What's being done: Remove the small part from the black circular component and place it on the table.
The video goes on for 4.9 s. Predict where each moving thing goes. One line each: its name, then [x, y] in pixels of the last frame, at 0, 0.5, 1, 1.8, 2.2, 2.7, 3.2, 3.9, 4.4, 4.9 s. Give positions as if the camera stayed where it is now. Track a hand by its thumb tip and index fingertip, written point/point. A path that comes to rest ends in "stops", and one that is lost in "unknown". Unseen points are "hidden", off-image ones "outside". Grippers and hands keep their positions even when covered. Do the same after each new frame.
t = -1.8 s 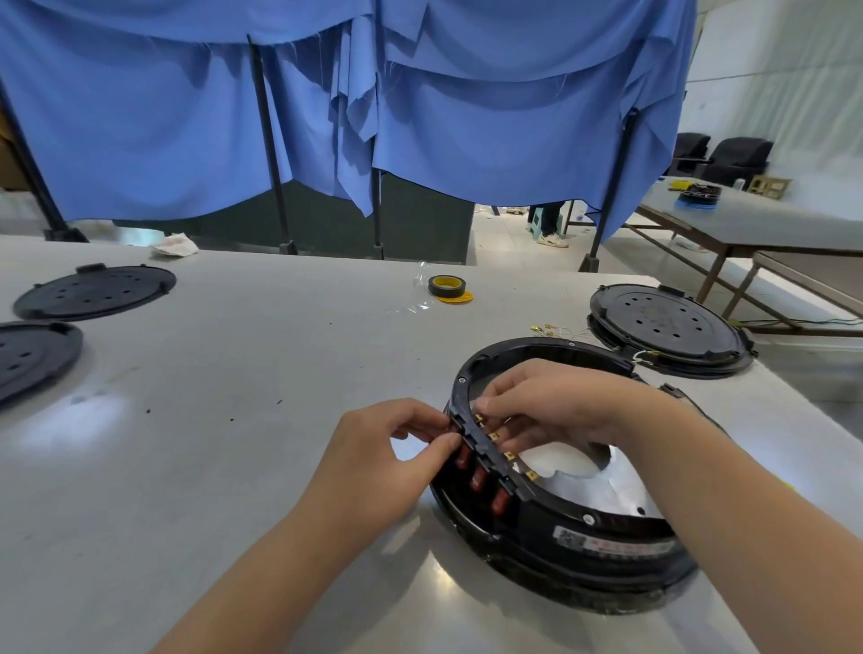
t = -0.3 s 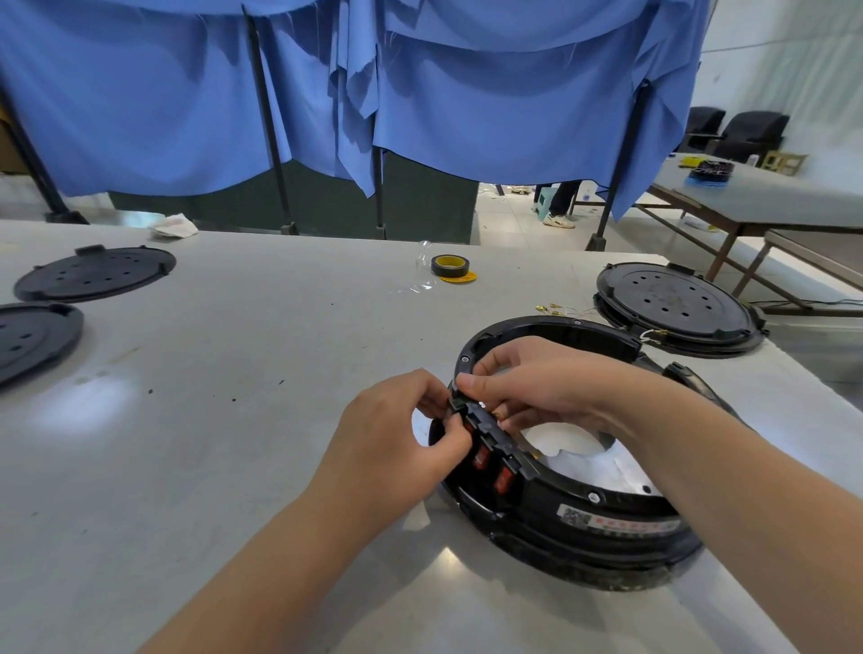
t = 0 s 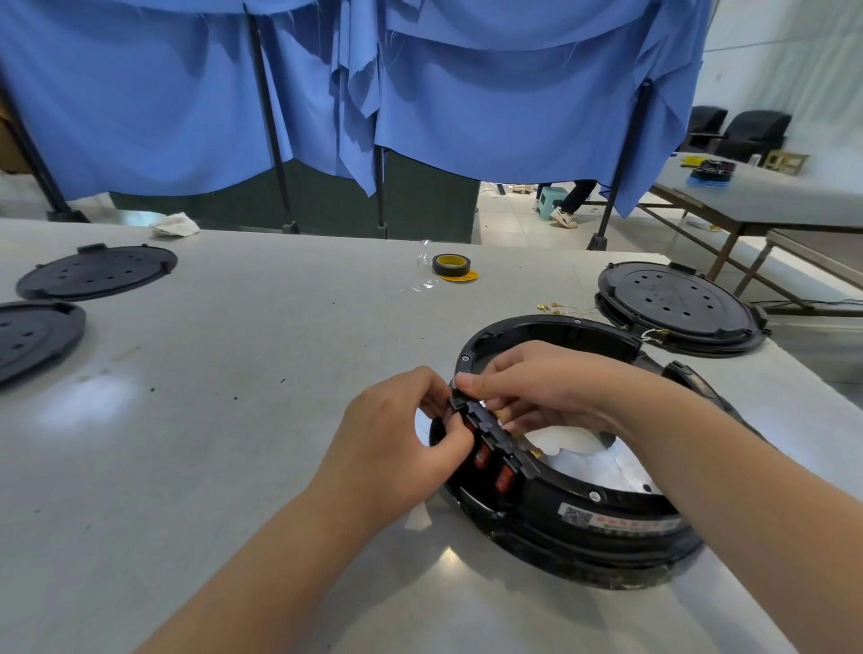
small black and red rocker switch: hidden [447, 413] [387, 370] [366, 373] stops
left hand: [461, 419]/[454, 415] [459, 417]/[450, 414] [378, 367]/[382, 361] [455, 416]/[443, 423] [480, 446]/[471, 430] [480, 443]/[472, 432] [480, 443]/[472, 438] [478, 442]/[470, 439] [479, 442]/[466, 439] [478, 443]/[459, 437]
right hand: [447, 379]/[468, 401] [447, 374]/[463, 393] [446, 375]/[471, 404] [485, 374]/[492, 399] [493, 407]/[503, 424] [483, 405]/[497, 431] [467, 389]/[489, 423] [455, 392]/[466, 405] stops

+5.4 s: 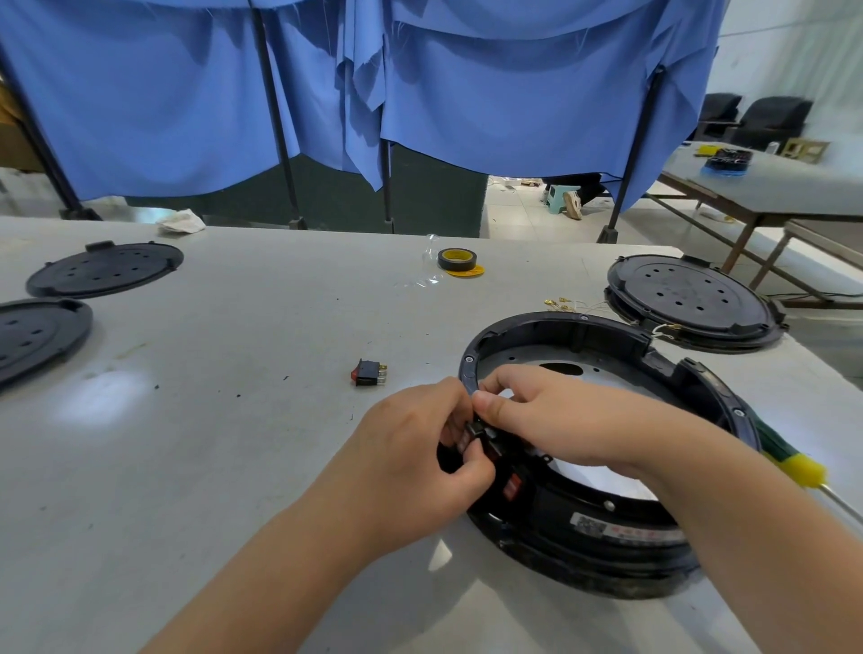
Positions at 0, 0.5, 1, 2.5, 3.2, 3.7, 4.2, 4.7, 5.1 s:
small black and red rocker switch: [471, 437] [407, 393] [346, 382] [338, 387] stops
small black and red rocker switch: [488, 461] [488, 461] [488, 461] [477, 439] [474, 437] [475, 436] [439, 414] [376, 385] [377, 383]
left hand: [480, 444]/[462, 436] [403, 391]/[398, 385] [335, 372]/[337, 371] [483, 448]/[461, 450] [484, 444]/[469, 444] [484, 444]/[469, 443] [433, 413]/[423, 411] [371, 378]/[367, 380] [408, 378]/[410, 370]
right hand: [459, 391]/[464, 407] [457, 390]/[473, 424] [474, 395]/[483, 432] [486, 401]/[495, 426] [462, 407]/[473, 387] [466, 407]/[475, 395] [467, 409]/[476, 418] [464, 409]/[475, 420] [507, 409]/[515, 428]

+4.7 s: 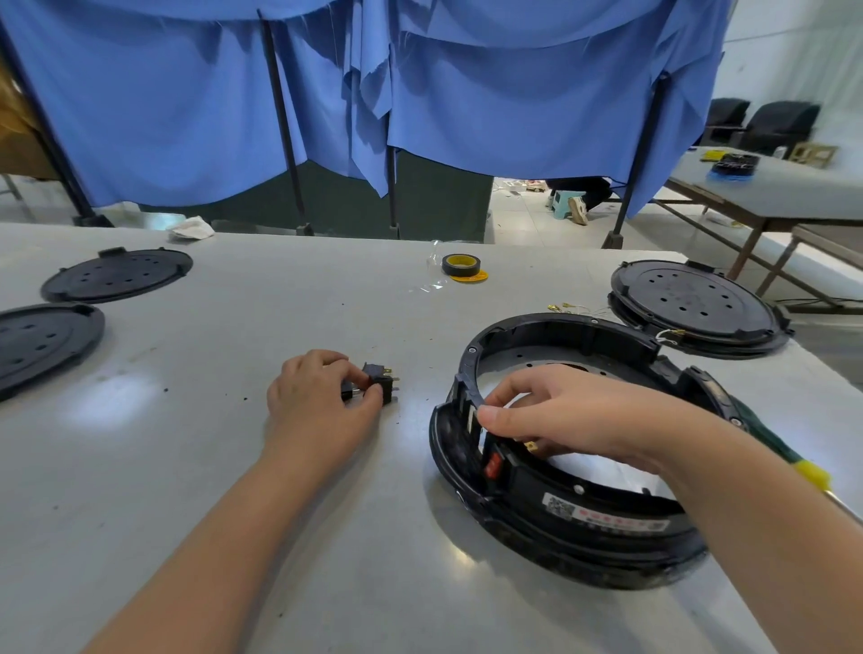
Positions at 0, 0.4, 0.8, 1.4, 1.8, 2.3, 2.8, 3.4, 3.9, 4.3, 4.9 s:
small black and red rocker switch: [494, 465] [494, 465] [494, 463] [492, 459] [492, 456] [489, 452] [487, 455] [487, 454] [482, 451] [414, 404] [349, 390]
left hand: [375, 381]/[371, 384] [411, 381]/[413, 374] [498, 476]/[476, 470] [503, 475]/[484, 470] [501, 467]/[480, 468] [495, 460]/[476, 459] [498, 471]/[479, 466] [494, 466]/[469, 469] [484, 466]/[462, 465] [410, 413]/[406, 405] [346, 378]/[330, 400]
right hand: [465, 412]/[477, 423] [509, 412]/[517, 431] [521, 442]/[535, 459] [507, 435]/[533, 456] [495, 410]/[522, 448] [475, 408]/[480, 431] [474, 409]/[488, 426] [476, 413]/[484, 426] [471, 409]/[480, 427] [474, 408]/[487, 438] [473, 409]/[502, 450]

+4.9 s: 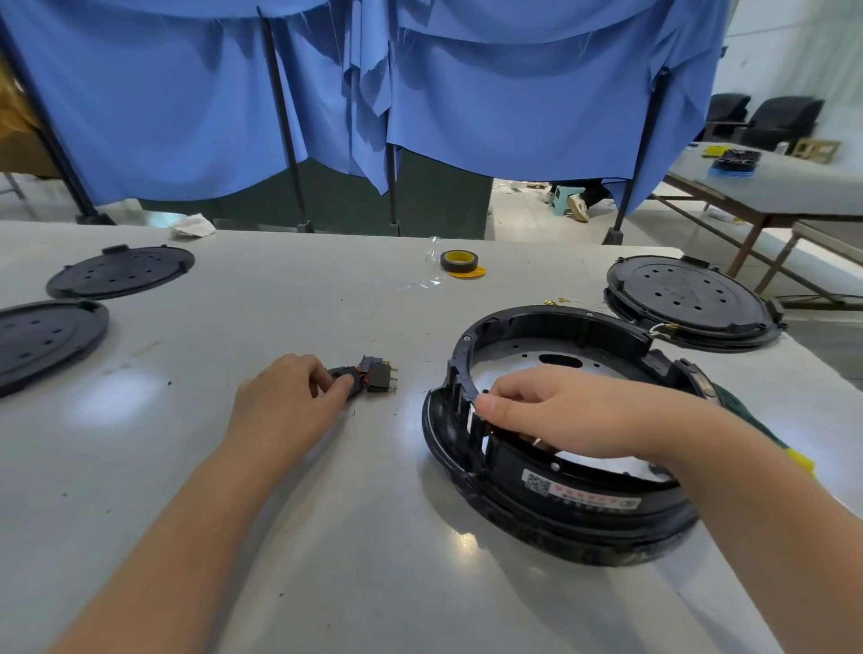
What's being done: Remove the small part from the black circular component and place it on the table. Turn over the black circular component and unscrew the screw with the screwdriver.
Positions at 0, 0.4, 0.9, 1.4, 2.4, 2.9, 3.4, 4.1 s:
black circular housing with metal plate: [569, 433] [574, 429] [587, 432] [546, 400] [451, 317] [522, 342] [535, 388] [535, 399]
green and yellow screwdriver: [797, 458] [797, 458] [797, 458] [797, 458] [797, 458] [797, 458] [764, 438] [727, 414]
left hand: [344, 371]/[329, 392] [458, 404]/[477, 355] [556, 509]/[523, 395] [505, 450]/[510, 354] [319, 295]/[340, 279] [430, 381]/[426, 339] [433, 401]/[446, 388] [424, 390]/[403, 327]
right hand: [466, 398]/[494, 438] [549, 430]/[536, 416] [615, 497]/[646, 505] [541, 406]/[548, 412] [542, 365]/[554, 326] [670, 331]/[681, 297] [674, 368]/[663, 343] [708, 429]/[720, 395]

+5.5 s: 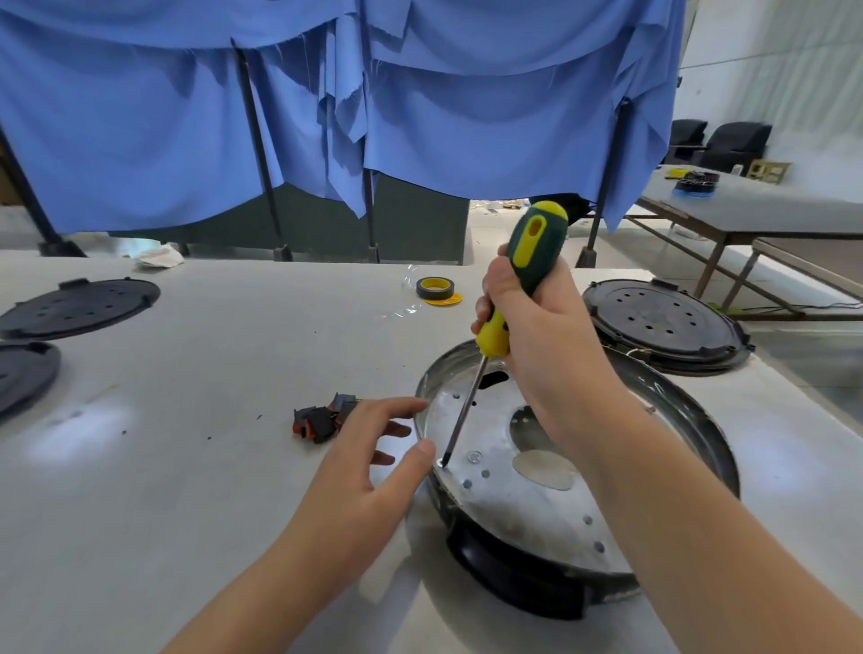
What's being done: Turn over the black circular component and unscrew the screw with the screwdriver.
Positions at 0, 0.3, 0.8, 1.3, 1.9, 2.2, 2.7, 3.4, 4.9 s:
green and yellow screwdriver: [496, 334] [492, 332] [447, 338] [451, 333] [454, 333] [444, 333] [446, 334] [445, 334] [462, 334]
left hand: [426, 443]/[434, 407] [426, 446]/[436, 406] [427, 443]/[435, 387] [441, 416]/[455, 388] [455, 387]/[480, 381] [439, 394]/[471, 392] [457, 401]/[466, 395] [447, 402]/[473, 385] [471, 419]/[454, 411]
right hand: [486, 258]/[486, 249] [484, 260]/[484, 251] [410, 315]/[430, 288] [444, 304]/[429, 269] [435, 315]/[431, 291] [414, 329]/[417, 277] [411, 335]/[417, 294] [440, 322]/[421, 284] [417, 341]/[465, 291]

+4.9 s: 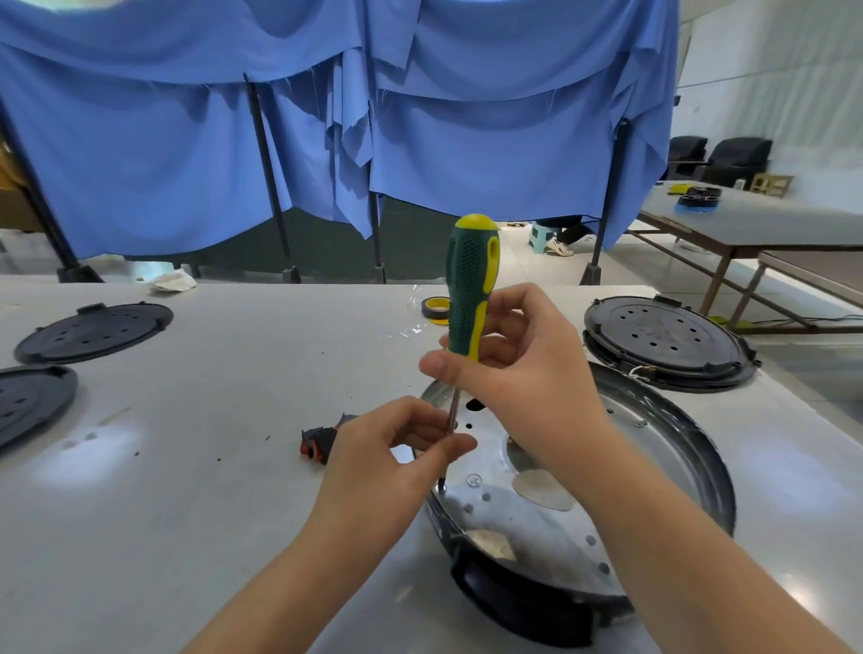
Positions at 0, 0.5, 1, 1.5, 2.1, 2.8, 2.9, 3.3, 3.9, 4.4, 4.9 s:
green and yellow screwdriver: [461, 357] [470, 361] [439, 359] [455, 359] [443, 358] [463, 360] [459, 357] [444, 355] [450, 355] [469, 357] [520, 322]
left hand: [474, 439]/[457, 431] [468, 441]/[464, 420] [461, 423]/[460, 419] [464, 433]/[460, 422] [460, 426]/[467, 416] [464, 436]/[455, 429] [462, 427]/[464, 414] [461, 434]/[443, 422] [451, 430]/[465, 419] [466, 434]/[461, 430] [441, 447]/[472, 443]
right hand: [419, 363]/[465, 315] [421, 364]/[428, 307] [443, 350]/[437, 308] [419, 368]/[445, 317] [447, 353]/[427, 323] [413, 377]/[431, 332] [423, 372]/[450, 328] [428, 369]/[437, 324] [448, 351]/[430, 323] [459, 328]/[442, 319] [521, 281]/[510, 279]

